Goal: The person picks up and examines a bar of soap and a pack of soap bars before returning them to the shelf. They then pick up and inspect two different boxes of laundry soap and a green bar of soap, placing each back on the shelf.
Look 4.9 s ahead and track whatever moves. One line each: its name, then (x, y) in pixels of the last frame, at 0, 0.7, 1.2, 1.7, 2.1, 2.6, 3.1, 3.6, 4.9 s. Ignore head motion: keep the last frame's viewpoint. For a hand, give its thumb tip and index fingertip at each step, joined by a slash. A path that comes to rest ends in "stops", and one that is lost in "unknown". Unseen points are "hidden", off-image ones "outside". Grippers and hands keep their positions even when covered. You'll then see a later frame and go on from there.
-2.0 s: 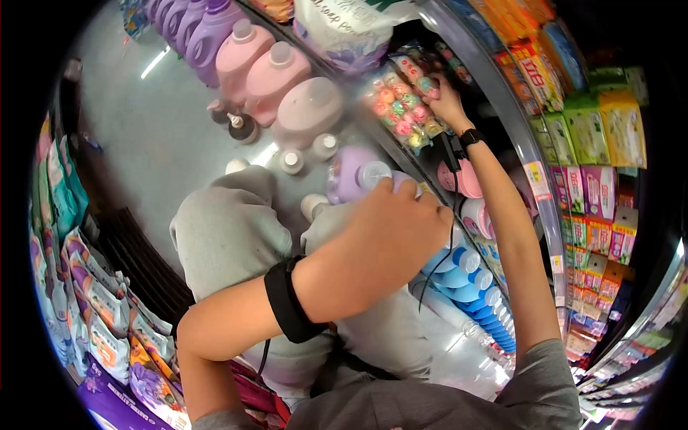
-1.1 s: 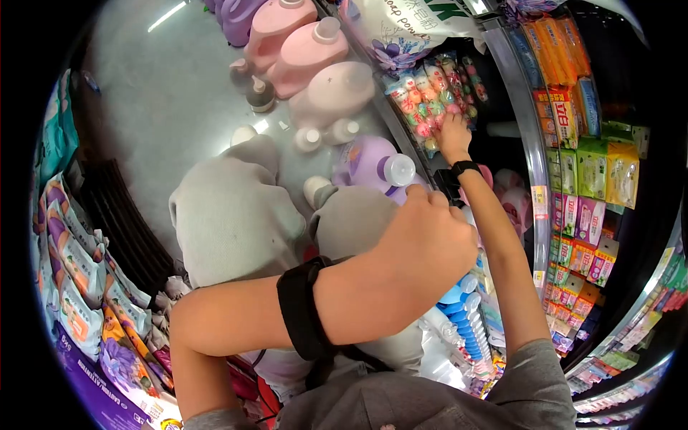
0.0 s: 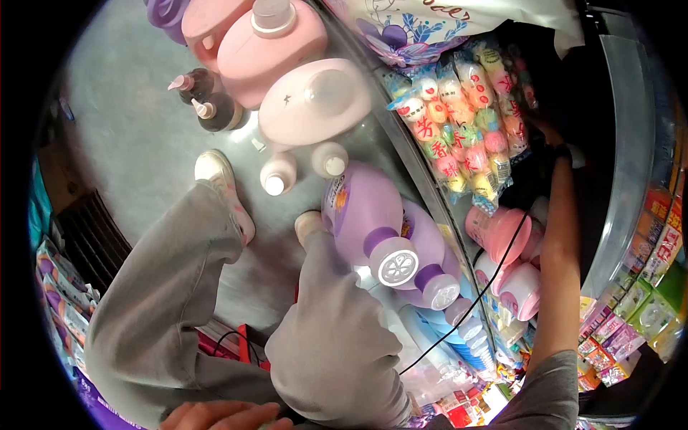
yellow soap bar with blue label: hidden hidden hidden hidden hidden (512, 317) (512, 317) (514, 313) outside
packet of colorful mothballs: (523, 81) (521, 90) (539, 105) (523, 133) (531, 172) hidden hidden hidden hidden
red plastic stool: outside outside outside outside outside outside (388, 396) (320, 369) (320, 369)
left hand: outside/(277, 422) outside outside outside outside outside/(427, 415) (426, 406)/(431, 376) (447, 368)/(447, 345) outside
right hand: (523, 111)/(525, 100) (531, 106)/(531, 102) (527, 150)/(535, 147) (530, 180)/(543, 173) (525, 200)/(541, 182) (420, 401)/(427, 395) (381, 404)/(386, 400) (505, 329)/(526, 318) outside

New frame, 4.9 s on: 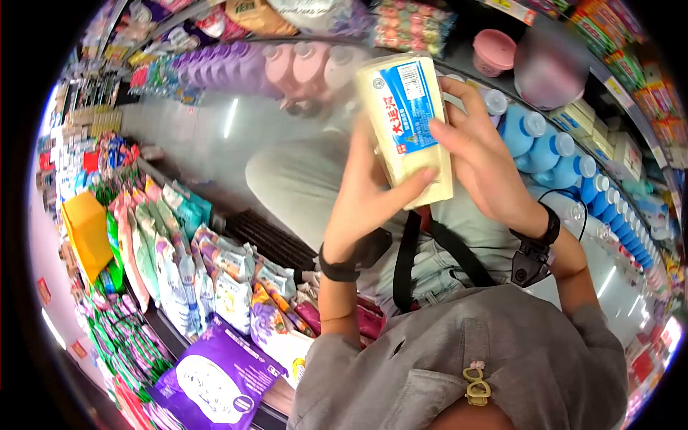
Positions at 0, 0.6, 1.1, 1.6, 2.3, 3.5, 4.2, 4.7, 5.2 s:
yellow soap bar with blue label: (406, 129) (369, 111) (357, 137) (356, 142) (358, 137) (373, 126) (379, 119) stops
left hand: (435, 172)/(395, 107) (312, 124)/(345, 90) (285, 130)/(336, 116) (284, 130)/(324, 124) (296, 121)/(326, 111) (313, 110)/(344, 100) (320, 101)/(351, 91) stops
right hand: (433, 124)/(430, 83) (407, 105)/(413, 72) (381, 156)/(369, 103) (379, 159)/(379, 114) (378, 162)/(390, 123) (384, 156)/(399, 120) (390, 149)/(406, 114) stops

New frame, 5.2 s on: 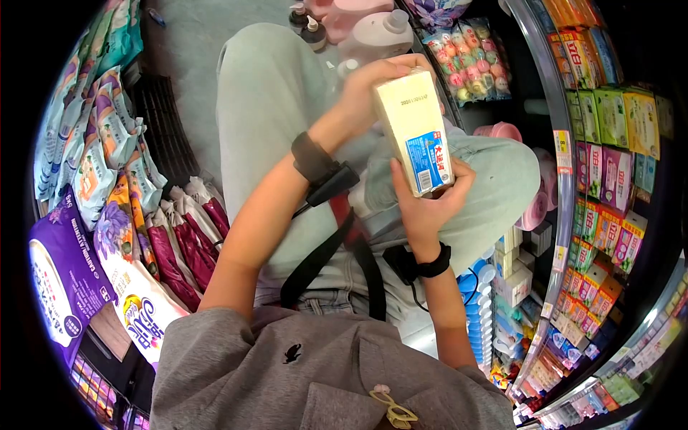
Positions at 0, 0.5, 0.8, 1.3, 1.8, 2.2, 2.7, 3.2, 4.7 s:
yellow soap bar with blue label: (415, 133) (415, 132) (415, 132) (411, 132) (411, 145) (418, 154) (415, 152) stops
left hand: (404, 65)/(432, 91) (404, 64)/(432, 89) (404, 66)/(432, 90) (395, 68)/(424, 87) (380, 78)/(410, 91) (379, 92)/(417, 95) (373, 88)/(411, 89) (373, 88)/(411, 90) (377, 79)/(410, 91)
right hand: (392, 167)/(443, 155) (393, 165)/(443, 155) (393, 165)/(442, 154) (395, 166)/(442, 152) (415, 178)/(458, 153) (425, 189)/(476, 163) (423, 189)/(472, 161) stops

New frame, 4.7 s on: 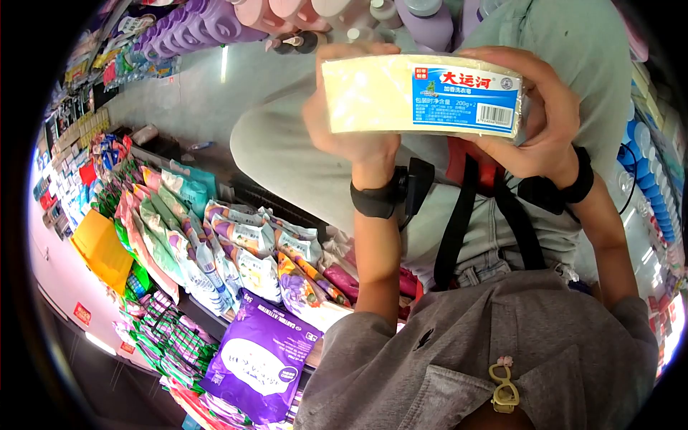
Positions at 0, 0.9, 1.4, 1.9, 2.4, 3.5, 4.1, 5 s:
yellow soap bar with blue label: (423, 96) hidden (650, 88) (640, 78) stops
white multipack of soap bars with red print: hidden hidden hidden hidden hidden (684, 197) (662, 119) (398, 61)
left hand: (309, 91)/(351, 53) (609, 263)/(611, 158) (617, 154)/(595, 123) (612, 118)/(598, 102) (667, 146)/(651, 117) (661, 184)/(662, 170) outside (295, 53)/(355, 6)
right hand: (473, 127)/(485, 57) (673, 168)/(681, 158) (654, 111)/(663, 99) (644, 96)/(644, 78) (676, 138)/(672, 143) (686, 214)/(680, 197) (642, 207)/(628, 112) (496, 101)/(474, 58)

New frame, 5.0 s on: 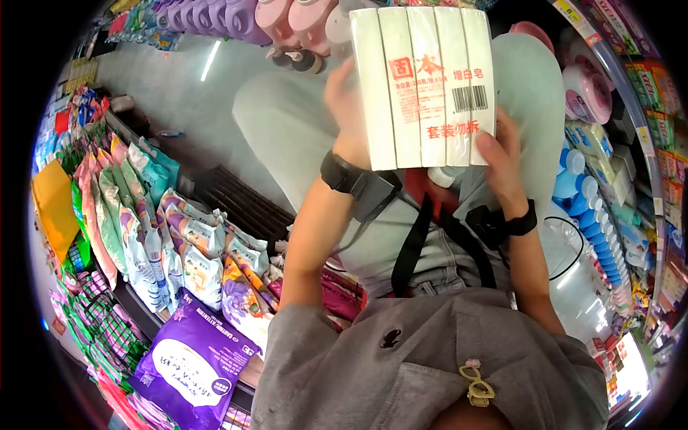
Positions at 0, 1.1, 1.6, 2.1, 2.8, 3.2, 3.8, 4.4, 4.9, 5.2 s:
white multipack of soap bars with red print: (424, 88) (469, 85) (482, 106) (486, 96) (464, 123) (479, 149) (530, 143) (554, 156) (551, 154) (540, 149)
left hand: (332, 61)/(393, 42) (366, 49)/(432, 33) (378, 62)/(441, 45) (404, 43)/(447, 38) (401, 72)/(424, 68) (444, 101)/(440, 89) (479, 185)/(459, 131) (489, 156)/(467, 126) (488, 164)/(466, 134) (499, 152)/(480, 127)
right hand: (473, 133)/(462, 102) (511, 131)/(492, 88) (493, 136)/(487, 102) (495, 142)/(497, 100) (468, 159)/(490, 111) (471, 141)/(476, 102) (556, 155)/(522, 81) (598, 182)/(539, 77) (578, 189)/(540, 80) (566, 164)/(515, 82)

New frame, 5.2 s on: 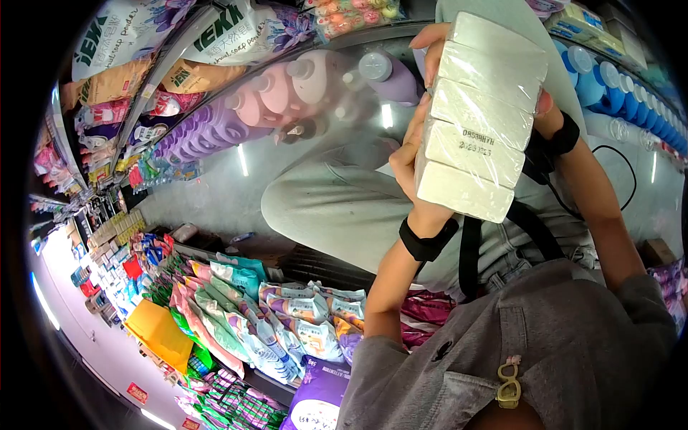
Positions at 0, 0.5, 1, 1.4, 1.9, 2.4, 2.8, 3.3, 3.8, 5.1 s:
white multipack of soap bars with red print: (482, 116) (476, 113) (458, 111) (415, 106) (657, 153) (650, 74) hidden hidden hidden hidden
left hand: (462, 138)/(430, 128) (456, 146)/(439, 139) (464, 149)/(439, 127) (381, 151)/(382, 112) (645, 212)/(634, 136) (617, 167)/(626, 150) (611, 152)/(617, 134) (632, 163)/(638, 148) (632, 187)/(640, 172) (549, 327)/(539, 289)
right hand: (527, 104)/(440, 48) (529, 103)/(431, 41) (486, 85)/(440, 42) (471, 159)/(436, 71) (655, 155)/(629, 126) unknown

